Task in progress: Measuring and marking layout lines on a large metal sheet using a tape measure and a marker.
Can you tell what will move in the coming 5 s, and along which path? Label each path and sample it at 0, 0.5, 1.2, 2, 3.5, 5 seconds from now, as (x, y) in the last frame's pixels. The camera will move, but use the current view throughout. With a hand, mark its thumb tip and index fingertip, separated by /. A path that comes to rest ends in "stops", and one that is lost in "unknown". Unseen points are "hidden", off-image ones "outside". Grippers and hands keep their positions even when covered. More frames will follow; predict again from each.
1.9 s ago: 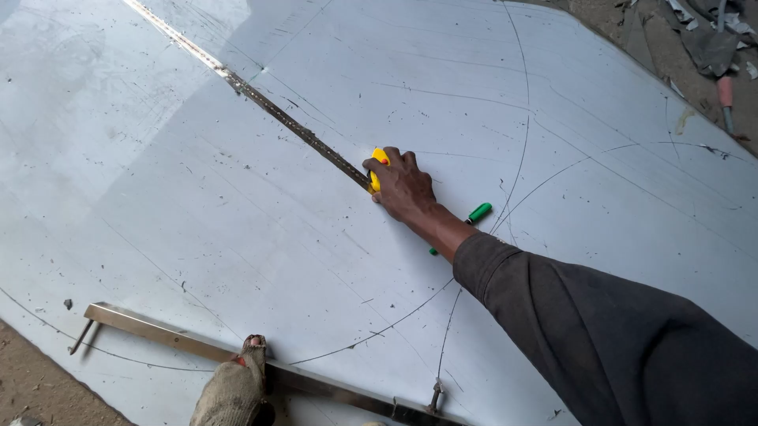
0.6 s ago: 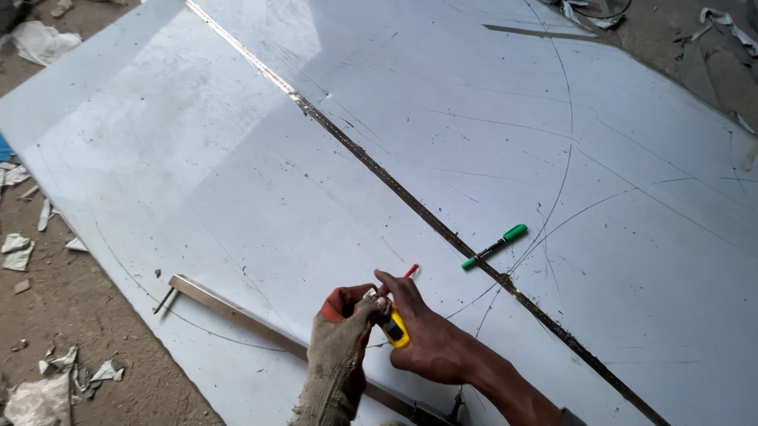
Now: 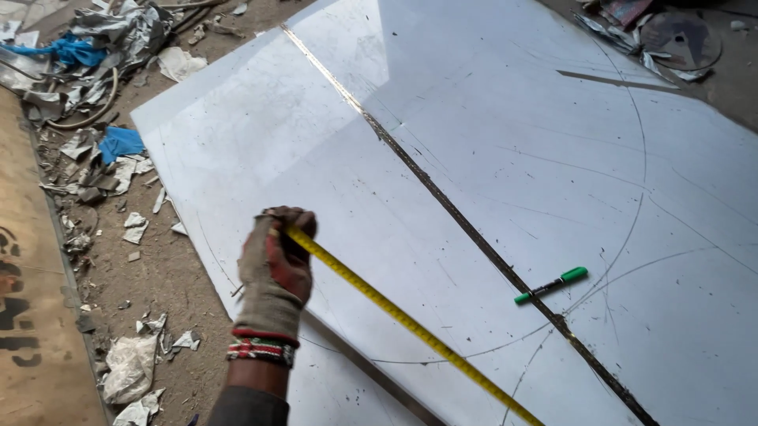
yellow tape measure: (415, 328) (458, 323) (508, 317) (579, 372) (569, 373) (567, 376)
left hand: (287, 213)/(290, 211) (415, 311)/(410, 295) (394, 326)/(399, 311) (397, 323)/(403, 305) (424, 332)/(417, 329) (425, 341)/(419, 337)

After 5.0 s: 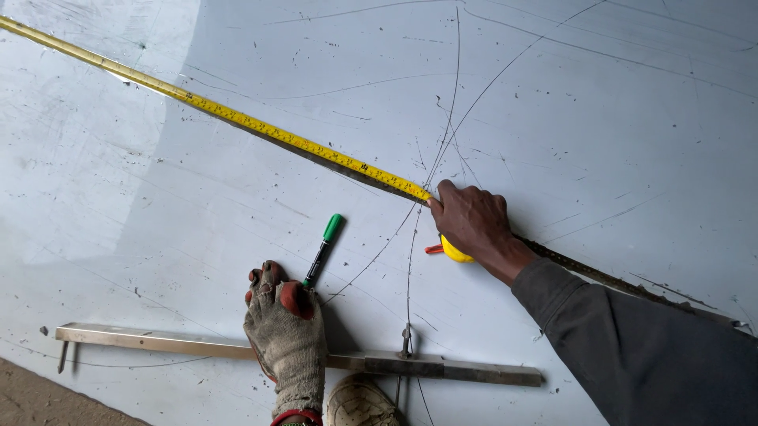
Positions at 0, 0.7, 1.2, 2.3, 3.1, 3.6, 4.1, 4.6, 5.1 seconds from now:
right hand: (434, 200)/(452, 210) (434, 198)/(449, 207) (434, 198)/(450, 208) (433, 202)/(451, 210) (435, 199)/(445, 215) (413, 210)/(423, 227) (422, 219)/(442, 232) stops

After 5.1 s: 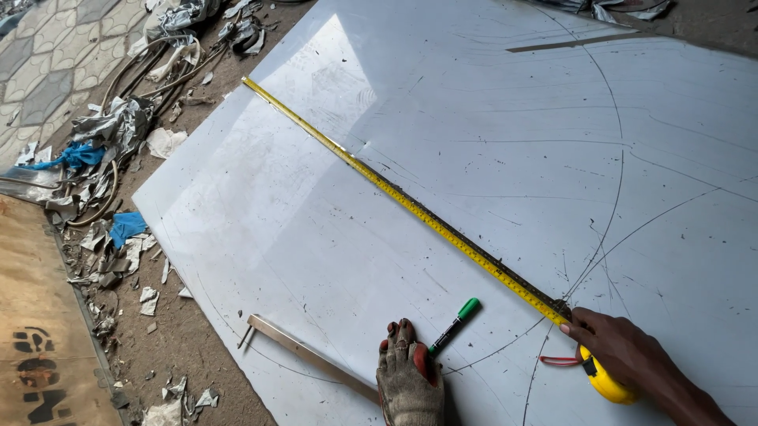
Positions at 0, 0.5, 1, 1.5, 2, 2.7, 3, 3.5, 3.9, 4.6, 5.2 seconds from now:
yellow tape measure: (606, 377) (622, 377) (599, 376) (596, 379) stops
right hand: (566, 322)/(580, 343) (589, 319)/(608, 343) (586, 319)/(599, 333) stops

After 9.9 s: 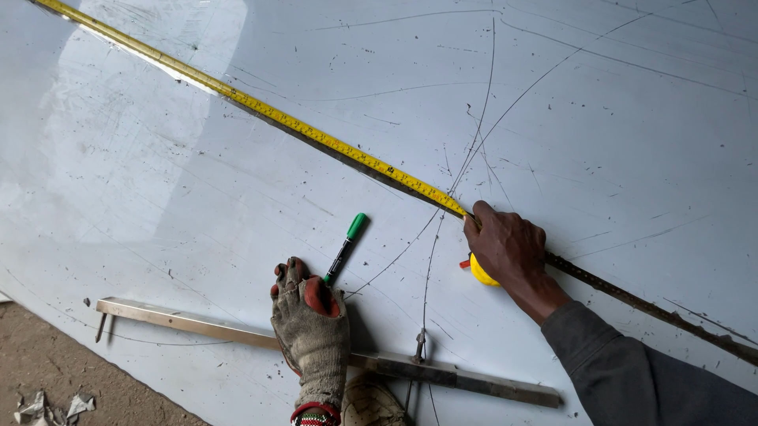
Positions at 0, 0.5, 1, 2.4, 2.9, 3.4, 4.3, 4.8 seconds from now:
left hand: (331, 295)/(324, 284) (331, 295)/(324, 287) (331, 293)/(324, 285) (330, 293)/(325, 288) (331, 291)/(322, 288) (297, 294)/(295, 270) (303, 291)/(306, 271) (329, 289)/(317, 271)

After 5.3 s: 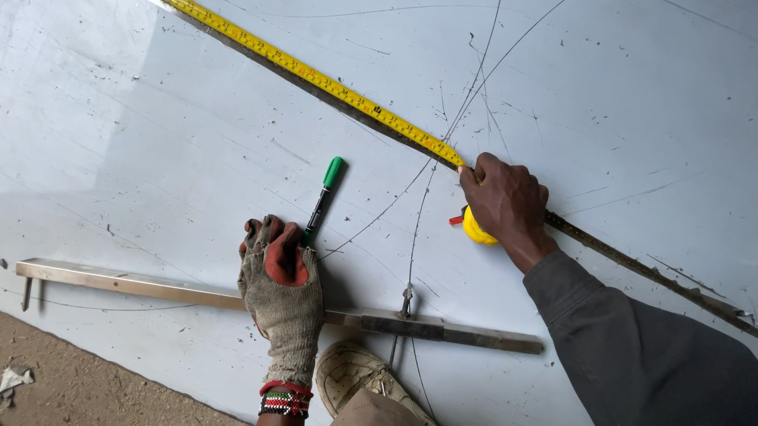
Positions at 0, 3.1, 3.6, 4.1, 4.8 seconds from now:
yellow tape measure: (477, 227) (301, 343) (278, 357) (246, 345) (302, 284)
right hand: (464, 171)/(479, 184) (298, 289)/(291, 280) (278, 318)/(274, 309) (217, 270)/(225, 279) (282, 272)/(282, 251)

